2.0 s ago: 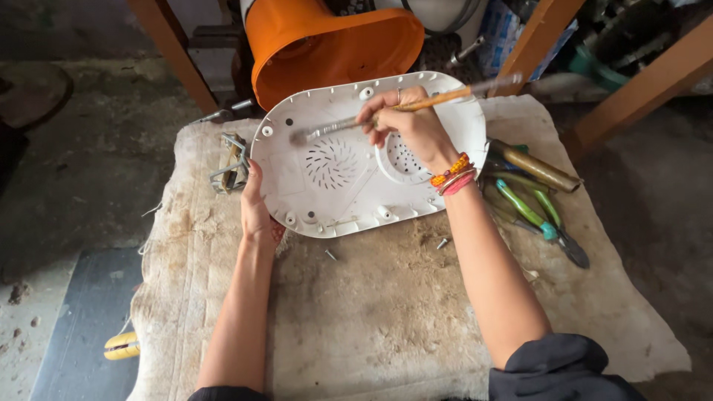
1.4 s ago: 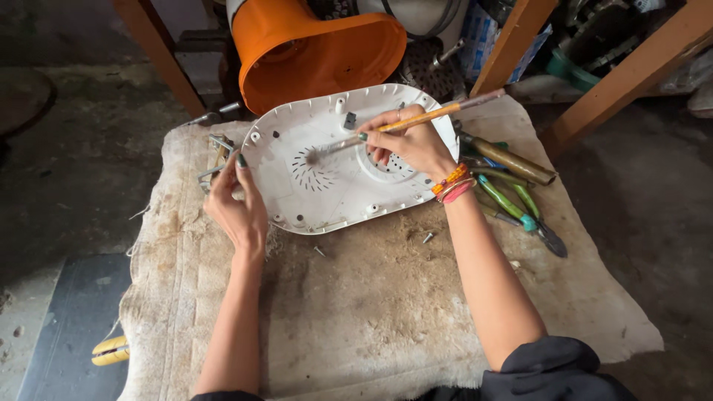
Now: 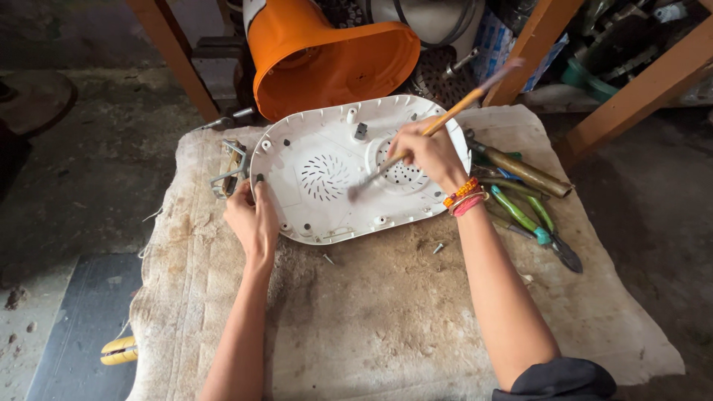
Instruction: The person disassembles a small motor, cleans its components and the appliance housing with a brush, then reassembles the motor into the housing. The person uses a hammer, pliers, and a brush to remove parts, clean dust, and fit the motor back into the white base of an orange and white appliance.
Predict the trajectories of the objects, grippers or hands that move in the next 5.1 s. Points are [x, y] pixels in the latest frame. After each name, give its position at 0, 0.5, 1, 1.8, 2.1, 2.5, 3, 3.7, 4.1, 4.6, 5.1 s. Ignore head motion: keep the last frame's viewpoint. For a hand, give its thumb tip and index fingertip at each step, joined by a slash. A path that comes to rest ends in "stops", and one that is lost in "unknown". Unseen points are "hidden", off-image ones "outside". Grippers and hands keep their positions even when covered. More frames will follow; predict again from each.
white oval plastic appliance base: [356, 168] [355, 165] [347, 159] [345, 158] [345, 158] [342, 161] stops
long orange-handled paintbrush: [435, 127] [443, 125] [452, 134] [475, 125] [483, 121] [466, 127] [490, 127] [434, 141] [442, 144] [445, 145] [445, 151]
left hand: [257, 184]/[264, 185] [255, 180]/[257, 173] [244, 180]/[241, 169] [241, 178]/[240, 167] [242, 180]/[239, 167] stops
right hand: [402, 141]/[396, 155] [405, 127]/[399, 147] [413, 123]/[401, 136] [437, 115]/[421, 126] [437, 118]/[425, 132] [430, 120]/[419, 135] [456, 112]/[442, 122] [413, 118]/[404, 112] [428, 116]/[416, 110] [425, 121]/[414, 125] [424, 123]/[409, 130]

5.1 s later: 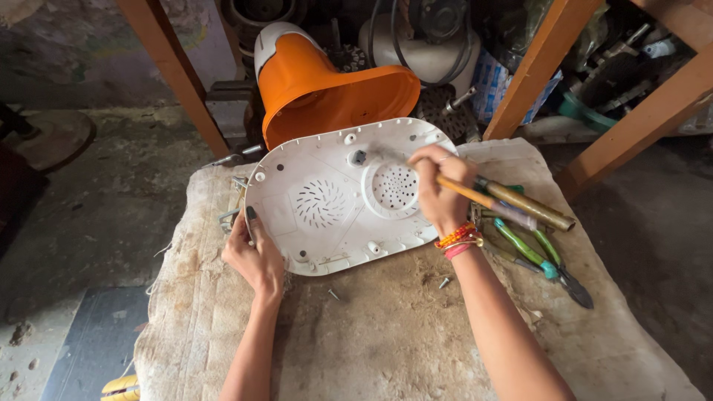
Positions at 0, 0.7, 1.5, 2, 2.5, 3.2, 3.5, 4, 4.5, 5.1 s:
long orange-handled paintbrush: [448, 184] [366, 228] [436, 195] [498, 165] [468, 190] [531, 109] [492, 131] [515, 129] [485, 133] [465, 142]
right hand: [426, 157]/[411, 164] [356, 197]/[350, 196] [405, 167]/[388, 176] [465, 137]/[464, 131] [431, 162]/[431, 158] [461, 127]/[461, 134] [445, 141]/[447, 144] [457, 127]/[458, 132] [448, 150]/[453, 155] [443, 161]/[450, 167]

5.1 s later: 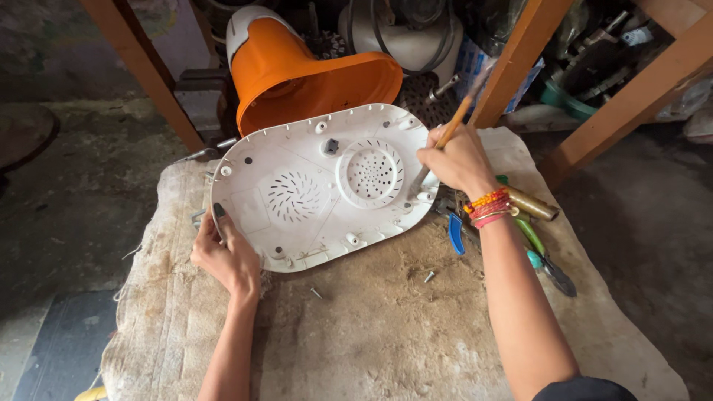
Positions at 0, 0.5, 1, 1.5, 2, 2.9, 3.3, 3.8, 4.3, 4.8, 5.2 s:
long orange-handled paintbrush: [449, 131] [452, 129] [435, 139] [437, 133] [436, 142] [462, 152] [446, 154] [446, 156] [454, 155] [467, 153] [443, 170]
right hand: [427, 151]/[434, 157] [428, 150]/[430, 159] [419, 164]/[428, 175] [418, 159]/[429, 170] [410, 171]/[419, 181] [423, 167]/[427, 180] [416, 170]/[421, 186] [419, 171]/[426, 185] [418, 172]/[420, 188] [416, 170]/[419, 186] [405, 175]/[412, 193]

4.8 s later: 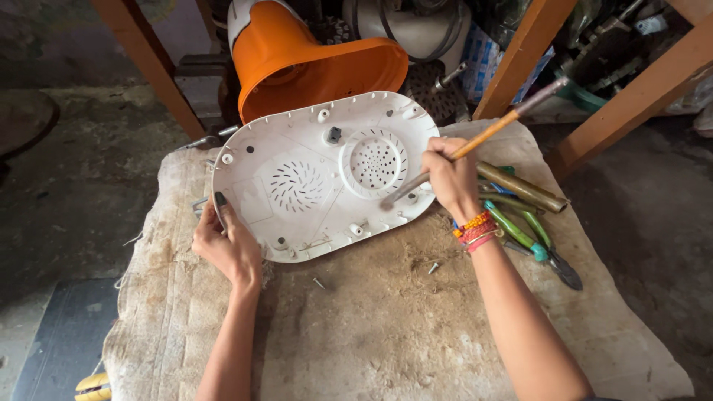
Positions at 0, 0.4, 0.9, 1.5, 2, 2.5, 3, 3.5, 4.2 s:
white oval plastic appliance base: [328, 176] [329, 175] [330, 175] [332, 175] [315, 155] [318, 155] stops
long orange-handled paintbrush: [472, 144] [448, 161] [466, 164] [436, 195] [427, 202] [413, 221] [370, 243] [378, 255] [380, 244]
right hand: [420, 160]/[423, 178] [408, 166]/[415, 184] [410, 167]/[411, 184] [395, 174]/[395, 187] [380, 184]/[378, 190] [362, 200]/[361, 205] [336, 228]/[334, 226] [332, 235]/[331, 233] [333, 237]/[333, 238]

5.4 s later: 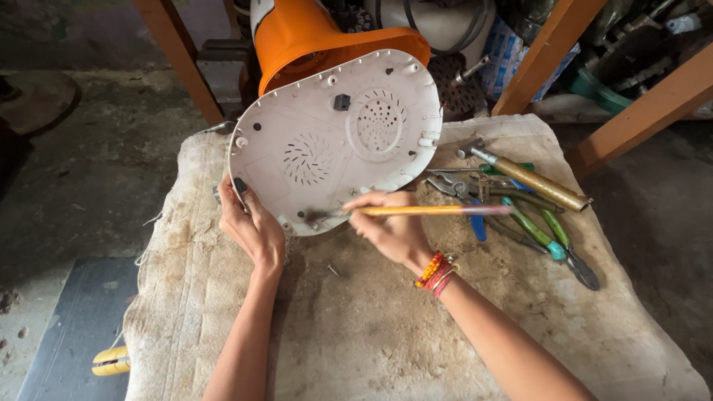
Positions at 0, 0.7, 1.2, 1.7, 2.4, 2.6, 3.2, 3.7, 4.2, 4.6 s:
white oval plastic appliance base: [335, 141] [351, 145] [364, 181] [352, 144] [355, 144] [356, 144] [350, 141] [329, 140] [327, 140] [336, 151]
long orange-handled paintbrush: [408, 211] [457, 184] [471, 187] [411, 210] [410, 214] [429, 208] [448, 196] [465, 173] [447, 188] [471, 194]
left hand: [240, 180]/[238, 169] [266, 187]/[257, 178] [261, 195]/[270, 183] [273, 195]/[263, 180] [276, 194]/[264, 178] [278, 194]/[266, 179] [275, 192]/[266, 181] [266, 188]/[258, 183] [268, 190]/[259, 185] [274, 195]/[265, 189]
right hand: [355, 212]/[350, 207] [406, 182]/[397, 184] [400, 187]/[401, 189] [362, 199]/[362, 200] [371, 193]/[370, 191] [381, 186]/[379, 186] [400, 179]/[396, 182] [409, 171]/[408, 185] [409, 175]/[404, 183] [423, 165]/[417, 164]

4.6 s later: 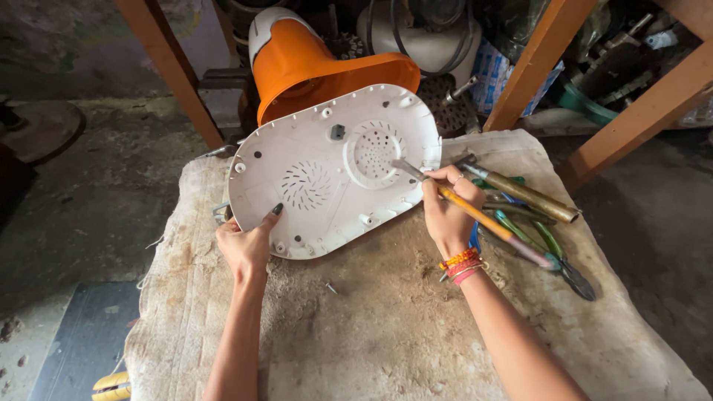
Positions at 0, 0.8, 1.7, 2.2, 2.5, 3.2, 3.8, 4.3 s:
white oval plastic appliance base: [334, 170] [337, 171] [340, 193] [375, 239] [388, 259] [360, 276] stops
long orange-handled paintbrush: [468, 208] [457, 206] [548, 197] [520, 138] [503, 167] [525, 203] [497, 203] [512, 228]
metal motor end bracket with legs: [223, 209] [223, 209] [223, 209] [223, 209] [223, 209] [223, 209] [216, 165] [387, 249]
left hand: [274, 215]/[265, 209] [277, 217]/[271, 209] [262, 215]/[258, 208] [264, 224]/[274, 207] [278, 248]/[283, 223] [242, 223]/[218, 204] [216, 176]/[221, 168] [366, 235]/[374, 226]
right hand: [419, 181]/[413, 181] [425, 180]/[420, 175] [522, 154]/[500, 157] [510, 158]/[520, 149] [514, 193]/[508, 166] [527, 223]/[530, 200] [484, 222]/[481, 195] [411, 271]/[391, 227]

